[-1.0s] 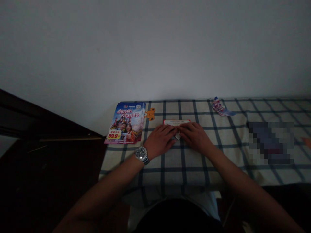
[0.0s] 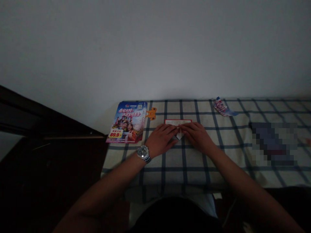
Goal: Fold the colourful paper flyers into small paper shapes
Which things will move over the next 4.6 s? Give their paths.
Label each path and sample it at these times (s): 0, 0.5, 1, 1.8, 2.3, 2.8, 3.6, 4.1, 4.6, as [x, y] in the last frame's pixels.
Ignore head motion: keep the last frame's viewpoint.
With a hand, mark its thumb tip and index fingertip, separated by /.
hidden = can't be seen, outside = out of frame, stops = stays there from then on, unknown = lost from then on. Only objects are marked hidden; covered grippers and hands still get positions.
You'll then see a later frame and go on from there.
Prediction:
left hand: [177, 141]/[180, 131] [177, 141]/[180, 131] [176, 141]/[180, 133] [176, 142]/[180, 133] [176, 141]/[180, 132] [175, 142]/[178, 135] [173, 146]/[178, 136] [172, 146]/[178, 138] [172, 146]/[178, 139]
right hand: [184, 133]/[178, 127] [182, 135]/[177, 127] [181, 137]/[177, 127] [181, 136]/[178, 128] [181, 137]/[178, 128] stops

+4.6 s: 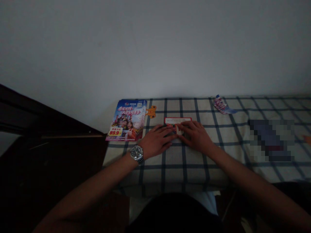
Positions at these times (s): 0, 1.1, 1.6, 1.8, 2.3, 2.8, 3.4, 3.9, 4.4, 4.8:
left hand: [172, 144]/[178, 137] [171, 144]/[179, 138] [171, 145]/[177, 134] [171, 145]/[177, 132] [169, 142]/[174, 130] [171, 142]/[175, 132] [171, 142]/[177, 134] [172, 142]/[177, 134] [173, 144]/[177, 135] [174, 145]/[180, 136]

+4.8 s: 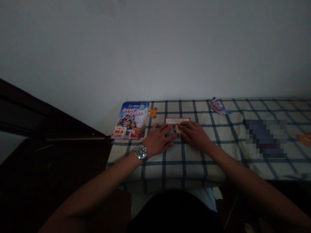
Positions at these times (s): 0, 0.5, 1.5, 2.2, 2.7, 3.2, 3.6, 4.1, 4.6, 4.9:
left hand: [174, 144]/[179, 135] [172, 141]/[176, 134] [173, 135]/[177, 127] [177, 146]/[179, 137] [174, 138]/[177, 129] [175, 136]/[178, 127] [173, 136]/[176, 128] [173, 136]/[176, 128] [173, 136]/[175, 129] [172, 134]/[175, 130]

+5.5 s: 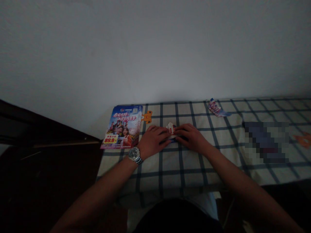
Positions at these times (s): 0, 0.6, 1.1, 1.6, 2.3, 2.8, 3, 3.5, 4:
left hand: [171, 142]/[172, 136] [170, 137]/[169, 133] [169, 135]/[170, 132] [169, 138]/[172, 136] [169, 142]/[173, 136] [171, 143]/[174, 134] stops

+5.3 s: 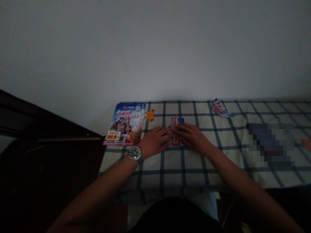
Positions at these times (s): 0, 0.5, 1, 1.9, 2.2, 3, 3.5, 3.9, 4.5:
right hand: [180, 139]/[173, 132] [181, 138]/[174, 132] [181, 138]/[175, 132] [183, 134]/[178, 132] [182, 132]/[179, 131] [179, 128]/[178, 129] [179, 129]/[178, 129] [179, 124]/[178, 124] [178, 117]/[178, 119]

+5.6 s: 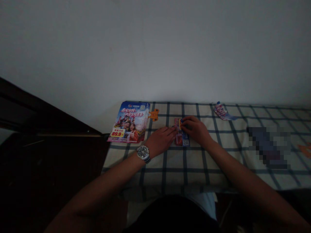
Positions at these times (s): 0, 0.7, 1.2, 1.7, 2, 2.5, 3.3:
right hand: [183, 127]/[181, 126] [181, 119]/[181, 120] [183, 118]/[182, 118] [183, 128]/[182, 127] [182, 129]/[182, 129] [182, 130]/[182, 130] [182, 138]/[181, 133]

